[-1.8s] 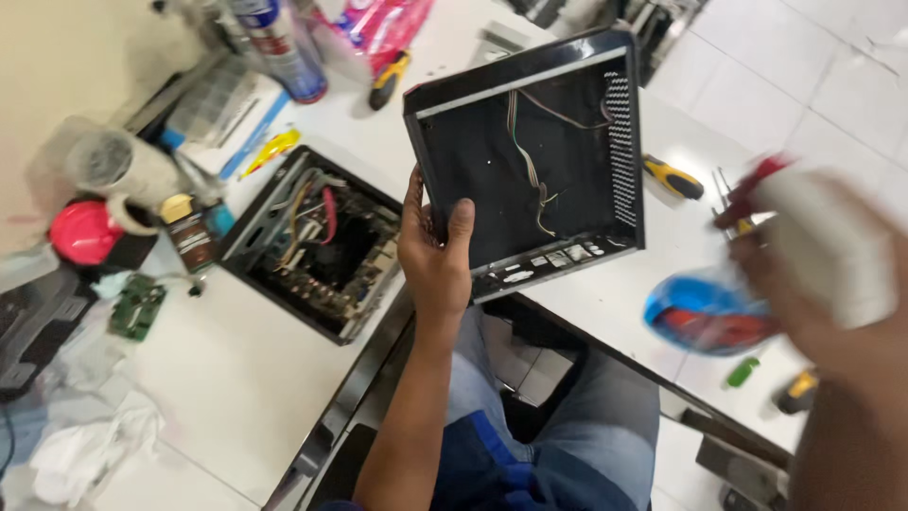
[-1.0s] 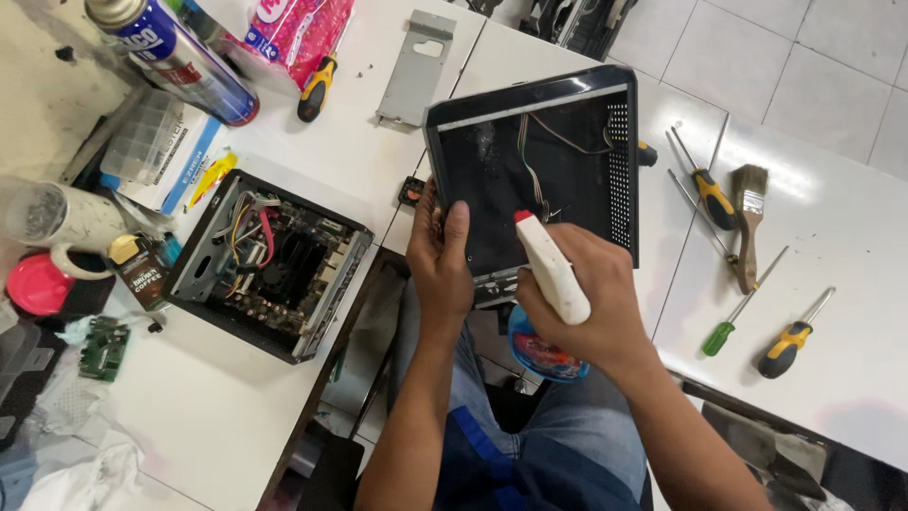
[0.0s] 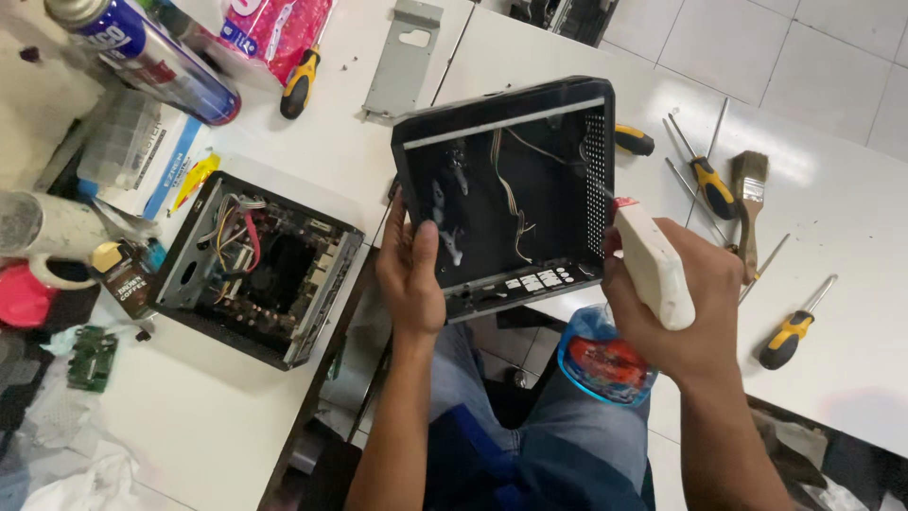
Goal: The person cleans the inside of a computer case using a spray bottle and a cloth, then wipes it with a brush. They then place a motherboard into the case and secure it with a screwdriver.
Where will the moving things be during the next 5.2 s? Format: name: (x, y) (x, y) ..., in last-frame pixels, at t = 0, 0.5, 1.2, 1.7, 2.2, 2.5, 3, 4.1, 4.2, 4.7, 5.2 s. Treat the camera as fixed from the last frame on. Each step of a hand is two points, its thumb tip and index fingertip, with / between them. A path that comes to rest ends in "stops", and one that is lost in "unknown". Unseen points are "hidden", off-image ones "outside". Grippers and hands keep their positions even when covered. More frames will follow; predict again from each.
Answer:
empty black computer case: (508, 196) (502, 198) (485, 202) (483, 205) (532, 288) (588, 308) (599, 289) (556, 287) (553, 284) (562, 274) (562, 274)
blue spray bottle with white trigger head: (624, 319) (625, 344) (642, 358) (645, 348) (675, 187) (673, 172) (685, 174) stops
left hand: (428, 230)/(402, 188) (418, 226)/(404, 188) (406, 231)/(389, 196) (401, 234)/(394, 201) (444, 292)/(461, 269) (510, 293)/(502, 260) (542, 263)/(520, 237) (519, 226)/(510, 195) (507, 223)/(505, 194) (692, 329)/(704, 305) (808, 505)/(821, 488)
right hand: (608, 268)/(603, 254) (599, 306)/(588, 279) (614, 323)/(602, 300) (627, 312)/(625, 269) (690, 150)/(698, 130) (669, 141)/(714, 99) (653, 281)/(684, 246) (613, 294)/(643, 258) (618, 284)/(641, 250) (690, 377)/(694, 352) outside

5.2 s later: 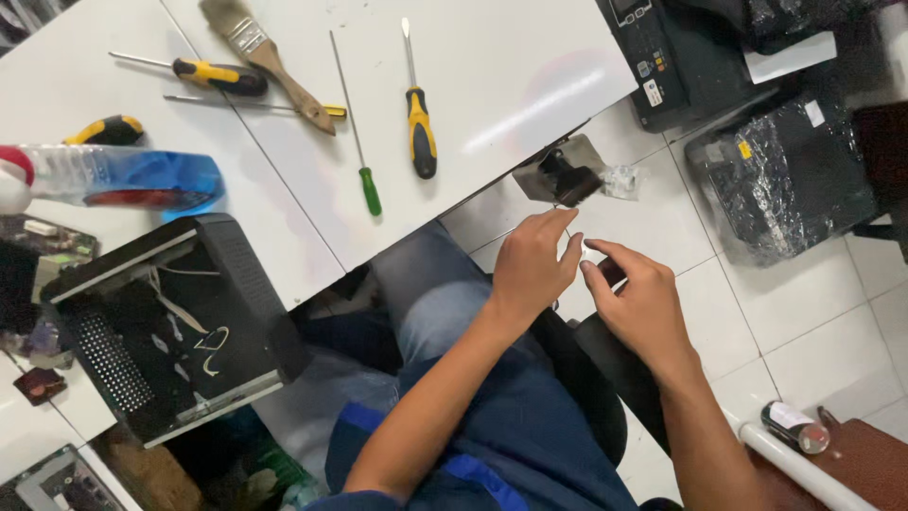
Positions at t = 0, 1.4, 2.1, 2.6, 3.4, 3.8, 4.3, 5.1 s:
empty black computer case: (177, 326) (177, 326) (177, 326) (183, 333) (193, 315) (194, 305) stops
black-handled brush: (567, 177) (609, 244) (132, 238) (131, 304) (129, 327) (162, 357) (152, 329) (156, 276)
left hand: (576, 236)/(574, 213) (552, 285)/(558, 226) (20, 384)/outside (85, 355)/(31, 318) (93, 343)/(43, 316) (92, 340)/(51, 314) (82, 347)/(43, 319) (88, 343)/(47, 318)
right hand: (587, 265)/(587, 246) (648, 233)/(638, 220) (154, 224)/(144, 205) (85, 360)/(64, 359) (84, 387)/(67, 383) (142, 409)/(137, 420) (103, 387)/(112, 380) (100, 302)/(87, 308)

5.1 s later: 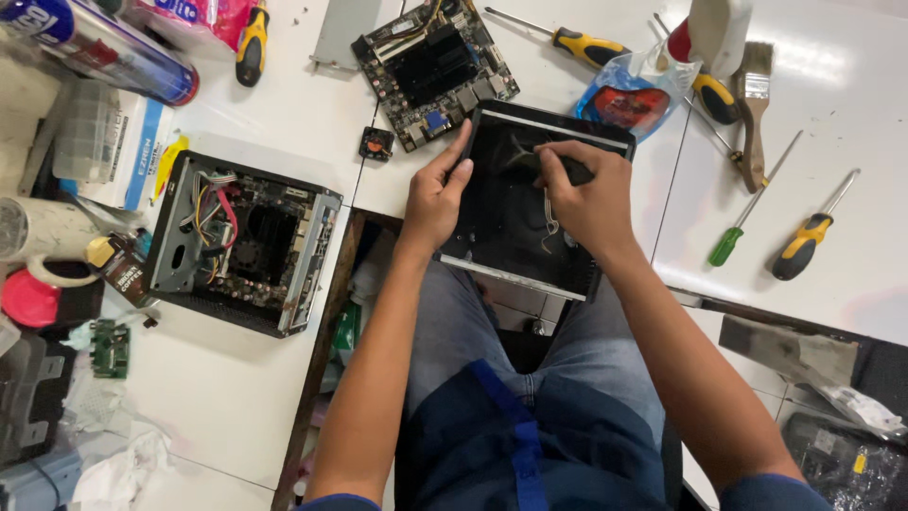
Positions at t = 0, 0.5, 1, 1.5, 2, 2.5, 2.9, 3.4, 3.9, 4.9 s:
empty black computer case: (536, 202) (535, 194) (534, 195) (540, 198) (550, 168) (540, 190) (538, 188) (554, 193) (573, 186) (573, 179)
blue spray bottle with white trigger head: (660, 71) (660, 71) (660, 71) (618, 7) (233, 83) (186, 88) stops
black-handled brush: (546, 163) (548, 156) (549, 202) (566, 199) (566, 199) (566, 199) (566, 199) (566, 199) (566, 199) (651, 175)
yellow and black screwdriver: (565, 38) (565, 38) (565, 38) (565, 38) (565, 38) outside outside (625, 63) (646, 87) (646, 87)
left hand: (469, 160)/(470, 122) (464, 159)/(465, 117) (463, 158)/(463, 116) (470, 159)/(465, 119) (462, 170)/(457, 134) (467, 160)/(462, 125) (464, 150)/(460, 115) (482, 155)/(476, 118) (505, 148)/(502, 111) (504, 152)/(491, 113)
right hand: (547, 153)/(533, 147) (549, 150)/(540, 147) (532, 199)/(562, 151) (579, 4)/outside (209, 96)/(224, 59) outside outside/(558, 5) (608, 52)/(607, 46) (655, 75)/(652, 59) (671, 165)/(674, 156)

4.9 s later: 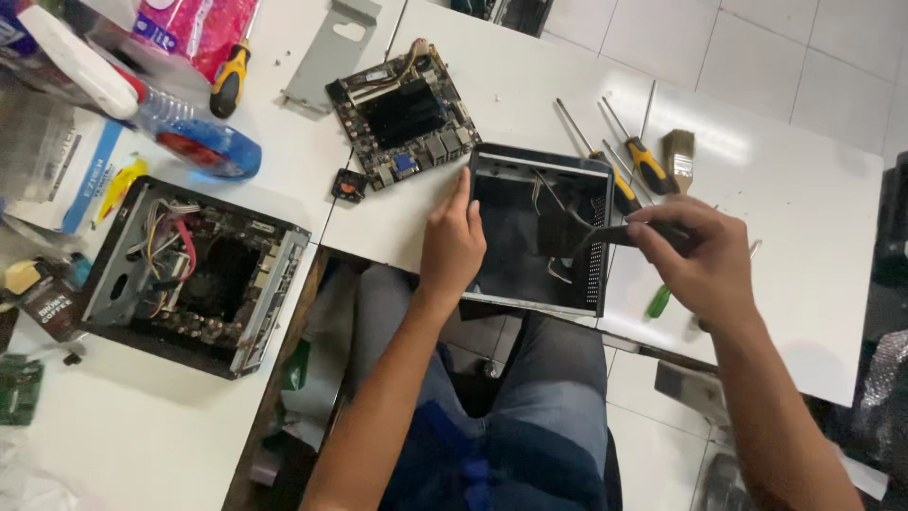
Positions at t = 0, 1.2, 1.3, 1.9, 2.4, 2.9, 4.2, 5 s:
black-handled brush: (607, 234) (614, 198) (613, 193) (585, 192) (561, 210) (546, 200) (590, 188) (573, 271)
left hand: (476, 201)/(465, 165) (459, 216)/(467, 156) (462, 214)/(468, 155) (459, 214)/(467, 156) (460, 213)/(467, 155) (463, 210)/(467, 152) (462, 213)/(463, 155) (456, 211)/(464, 154)
right hand: (624, 226)/(626, 219) (611, 191)/(609, 196) (603, 191)/(603, 206) (586, 198)/(585, 195) (566, 228)/(553, 220) (542, 231)/(537, 222) (581, 187)/(591, 201) (567, 272)/(570, 265)

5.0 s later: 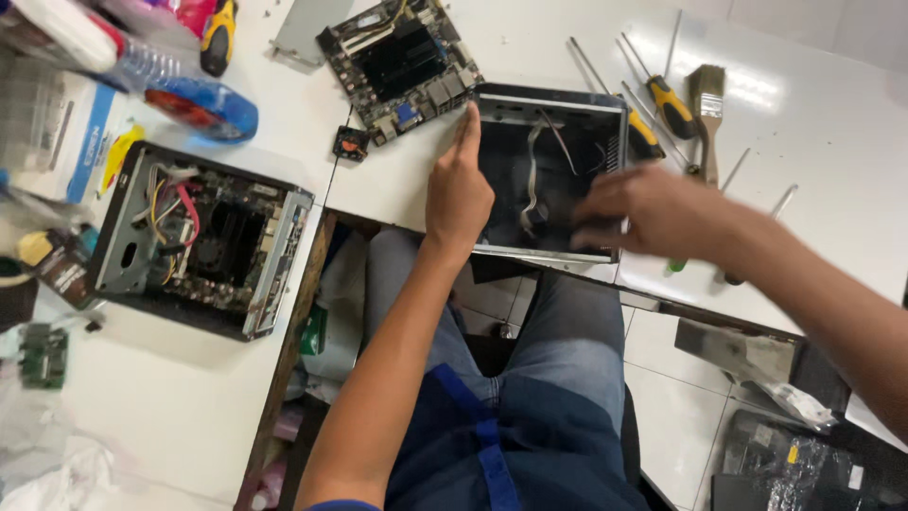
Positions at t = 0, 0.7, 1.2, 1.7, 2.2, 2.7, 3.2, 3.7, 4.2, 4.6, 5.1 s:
black-handled brush: (589, 223) (541, 188) (532, 185) (579, 204) (581, 196) (584, 192) (567, 183) (552, 150) (577, 151) (558, 169) (557, 165)
left hand: (462, 167)/(468, 104) (464, 159)/(469, 97) (465, 162)/(471, 100) (466, 160)/(471, 105) (466, 163)/(473, 105) (465, 163)/(475, 104) (463, 164)/(474, 101) (471, 161)/(477, 104) (468, 150)/(473, 101) (460, 143)/(462, 108) (459, 139)/(464, 106)
right hand: (582, 224)/(586, 217) (531, 177)/(532, 166) (520, 204)/(521, 200) (568, 194)/(565, 191) (562, 213)/(570, 212) (568, 213)/(565, 207) (545, 195)/(539, 183) (549, 145)/(538, 157) (556, 144)/(543, 159) (550, 152)/(540, 169) (556, 147)/(546, 158)

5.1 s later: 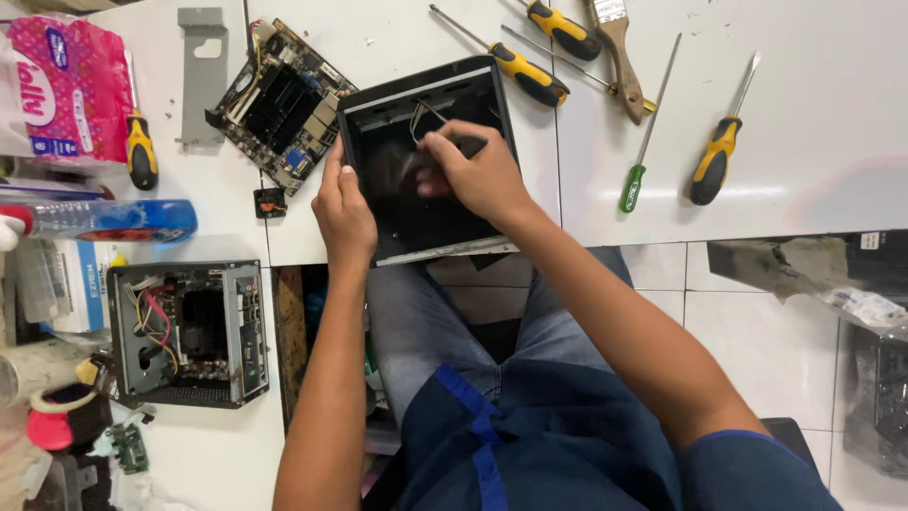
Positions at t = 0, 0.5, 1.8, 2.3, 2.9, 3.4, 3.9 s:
black-handled brush: (433, 159) (391, 169) (440, 140) (441, 120) (483, 162) (444, 128) (453, 127)
left hand: (339, 167)/(338, 131) (364, 163)/(333, 124) (369, 190)/(337, 135) (373, 188)/(337, 139) (367, 192)/(328, 141) (362, 191)/(328, 141) (359, 189)/(328, 143)
right hand: (423, 141)/(418, 157) (391, 182)/(377, 167) (442, 147)/(434, 139) (443, 136)/(438, 131) (480, 159)/(476, 162) (470, 151)/(435, 143) (485, 168)/(451, 145)

